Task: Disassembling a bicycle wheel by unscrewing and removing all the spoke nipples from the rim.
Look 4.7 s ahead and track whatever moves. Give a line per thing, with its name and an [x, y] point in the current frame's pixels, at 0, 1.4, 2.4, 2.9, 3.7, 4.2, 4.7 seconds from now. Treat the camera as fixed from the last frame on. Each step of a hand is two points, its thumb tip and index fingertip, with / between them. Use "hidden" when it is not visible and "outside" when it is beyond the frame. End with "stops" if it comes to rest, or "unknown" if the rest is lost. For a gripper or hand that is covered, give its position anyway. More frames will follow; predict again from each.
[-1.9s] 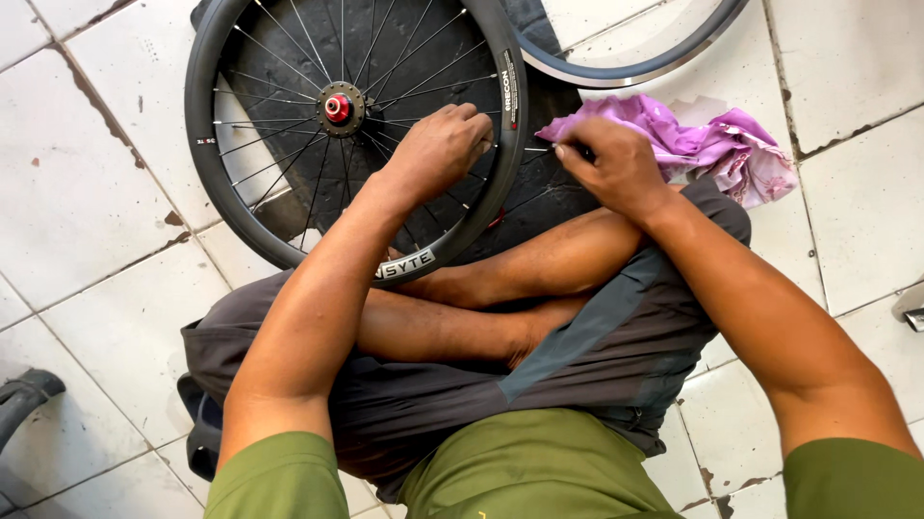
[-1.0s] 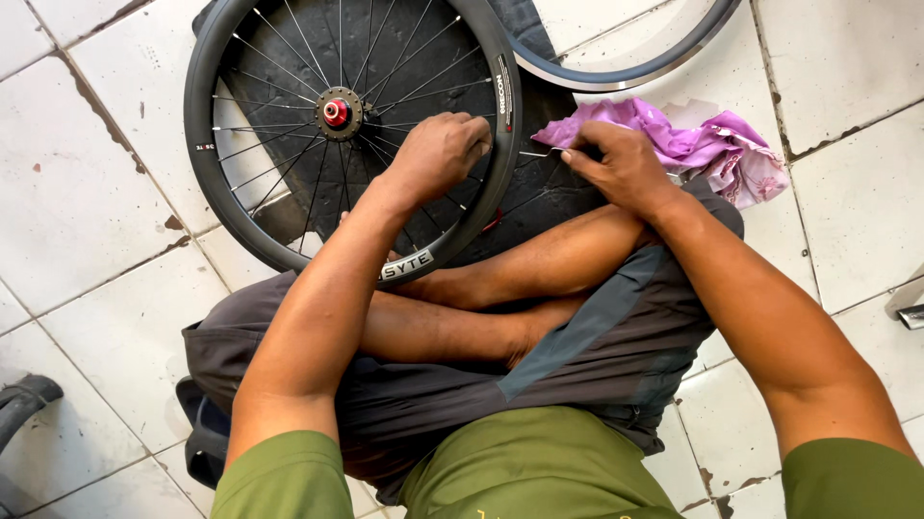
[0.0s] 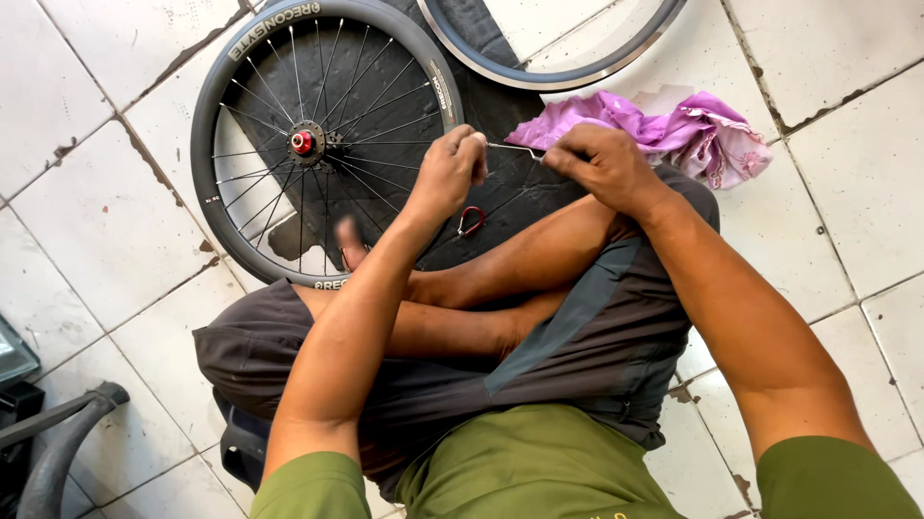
thin bent metal spoke tool: [534, 154] [529, 128] [484, 138] [480, 138] [480, 139] [481, 138] [487, 130]
left hand: [483, 136]/[482, 162] [445, 159]/[439, 158] [442, 146]/[434, 139] [441, 149]/[435, 139] [440, 135]/[445, 139] [442, 147]/[444, 141] [443, 144]/[447, 149]
right hand: [549, 154]/[553, 158] [526, 140]/[535, 145] [461, 151]/[477, 164] [458, 154]/[475, 165] [458, 153]/[477, 165] [458, 153]/[477, 166] [492, 128]/[497, 134]

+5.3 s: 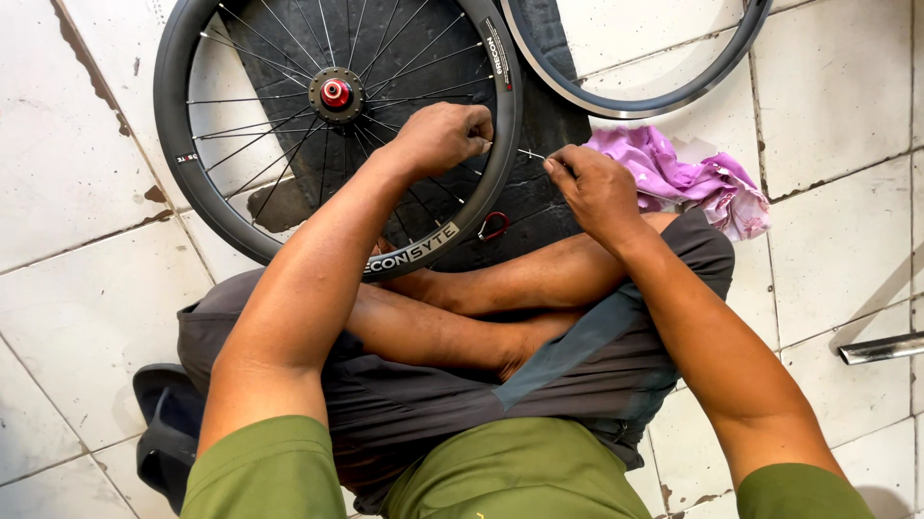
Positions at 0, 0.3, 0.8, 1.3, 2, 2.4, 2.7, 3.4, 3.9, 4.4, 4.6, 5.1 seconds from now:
thin bent metal spoke tool: [547, 159] [570, 152] [572, 163] [585, 179] [566, 166] [549, 159] [538, 155] stops
left hand: [486, 140]/[485, 139] [487, 143]/[483, 139] [534, 143]/[523, 162] [546, 147]/[537, 167] [481, 139]/[474, 135] [487, 138]/[483, 140] [485, 133]/[485, 136] [488, 138]/[484, 140] [486, 140]/[482, 142] [487, 142]/[481, 143] [485, 139]/[482, 141] [485, 135]/[485, 138]
right hand: [550, 162]/[551, 164] [577, 159]/[577, 163] [575, 176]/[575, 174] [587, 197]/[587, 184] [575, 166]/[571, 162] [556, 158]/[553, 155] [542, 152]/[540, 150] [541, 146]/[539, 142] [537, 168]/[536, 162] [534, 169]/[534, 159] [535, 166]/[531, 152] [537, 149]/[533, 146]

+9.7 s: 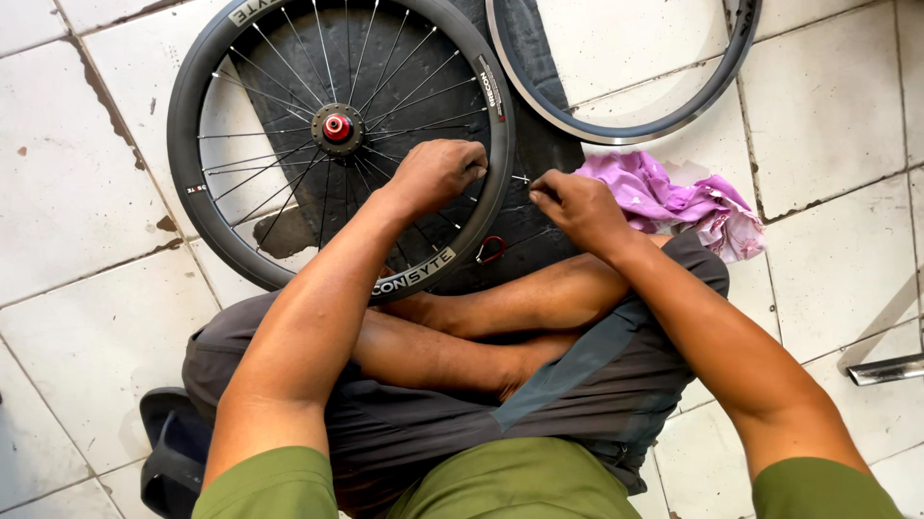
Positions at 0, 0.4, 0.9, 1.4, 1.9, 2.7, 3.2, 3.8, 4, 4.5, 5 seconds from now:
thin bent metal spoke tool: [531, 180] [531, 181] [535, 178] [533, 182] [539, 173] [585, 209] [587, 193] [568, 199] [573, 191] [570, 203] [720, 292]
small silver spoke nipple: hidden hidden hidden hidden hidden [545, 203] [530, 205] [516, 206] stops
left hand: [482, 170]/[478, 172] [482, 173]/[477, 174] [480, 172]/[478, 170] [478, 174]/[474, 167] [476, 170]/[473, 166] [544, 201]/[534, 201] [522, 198]/[516, 214] [515, 219]/[508, 215] [464, 202]/[460, 197] [481, 180]/[479, 180] [473, 172]/[475, 175]
right hand: [536, 195]/[536, 188] [533, 194]/[533, 185] [538, 176]/[536, 171] [538, 186]/[540, 182] [542, 174]/[545, 172] [593, 211]/[595, 208] [587, 206]/[592, 208] [575, 204]/[580, 203] [577, 200]/[583, 201] [575, 202]/[581, 199] [720, 300]/[724, 292]

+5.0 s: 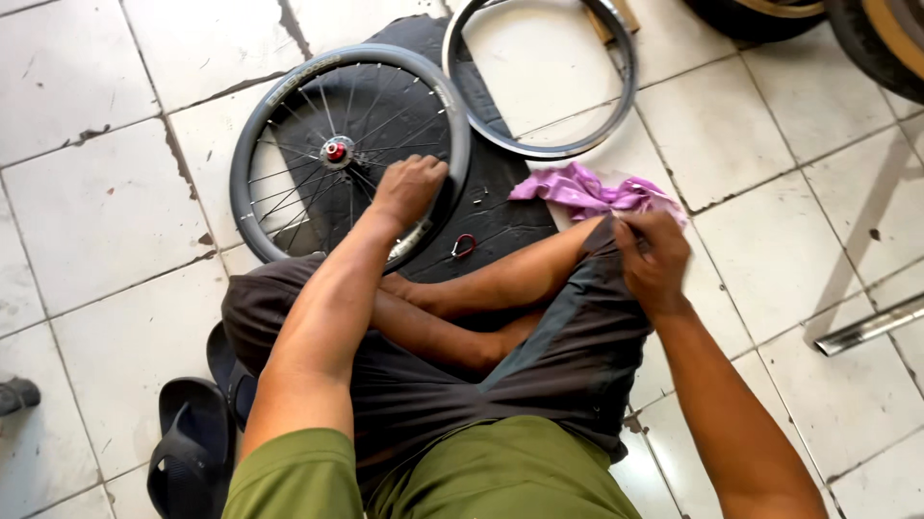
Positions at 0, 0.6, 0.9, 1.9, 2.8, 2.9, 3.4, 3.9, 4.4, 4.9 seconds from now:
black spoked bicycle wheel with red hub: [339, 151] [325, 175] [325, 155] [322, 146] [327, 150] [329, 150] [322, 150] stops
thin bent metal spoke tool: [615, 213] [860, 286] [596, 248] hidden hidden hidden hidden hidden hidden hidden
left hand: [437, 177]/[439, 178] [402, 179]/[412, 182] [417, 155]/[419, 159] [435, 175]/[430, 173] [443, 173]/[438, 173] [445, 176]/[442, 167] [437, 175]/[434, 170] [435, 178]/[430, 173] [431, 174]/[428, 175] [435, 182]/[428, 179]
right hand: [617, 218]/[619, 213] [877, 294]/[871, 295] [598, 219]/[604, 217] [467, 204]/[468, 204] [462, 187]/[460, 189] [460, 188]/[468, 173] [457, 193]/[466, 179] [450, 192]/[458, 180] [451, 190]/[459, 181] [448, 198]/[456, 188]

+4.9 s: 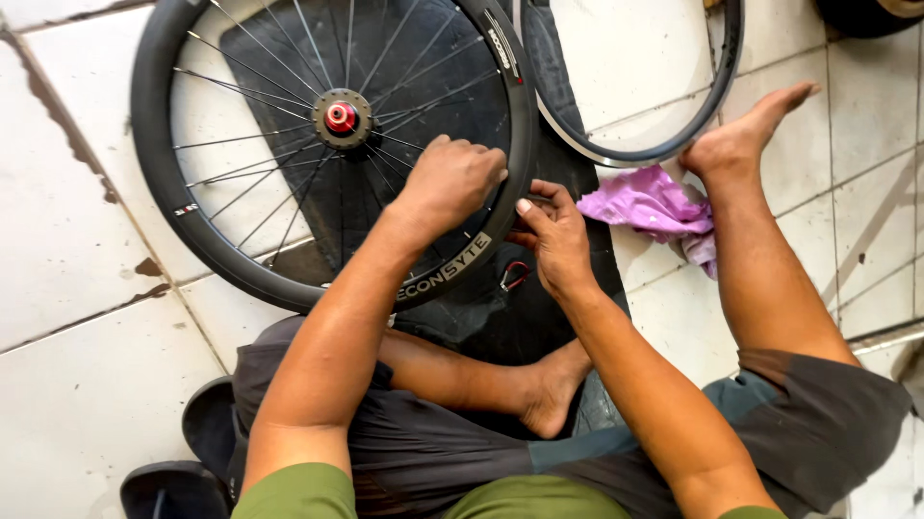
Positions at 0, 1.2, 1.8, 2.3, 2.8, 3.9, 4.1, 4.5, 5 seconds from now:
thin bent metal spoke tool: hidden [552, 214] [567, 229] [544, 212] [550, 210] [547, 200] [547, 200] [537, 208] [518, 243]
left hand: [502, 177]/[493, 171] [498, 182]/[489, 179] [496, 185]/[483, 186] [494, 187]/[486, 183] [493, 187]/[487, 184] [492, 186]/[487, 183] [495, 184]/[487, 178] [482, 203]/[472, 201] [449, 215]/[439, 214]
right hand: [521, 204]/[528, 186] [551, 211]/[552, 195] [566, 245]/[570, 235] [553, 219]/[549, 205] [553, 210]/[552, 201] [547, 195]/[545, 190] [549, 197]/[547, 193] [540, 207]/[538, 203] [522, 241]/[518, 234]

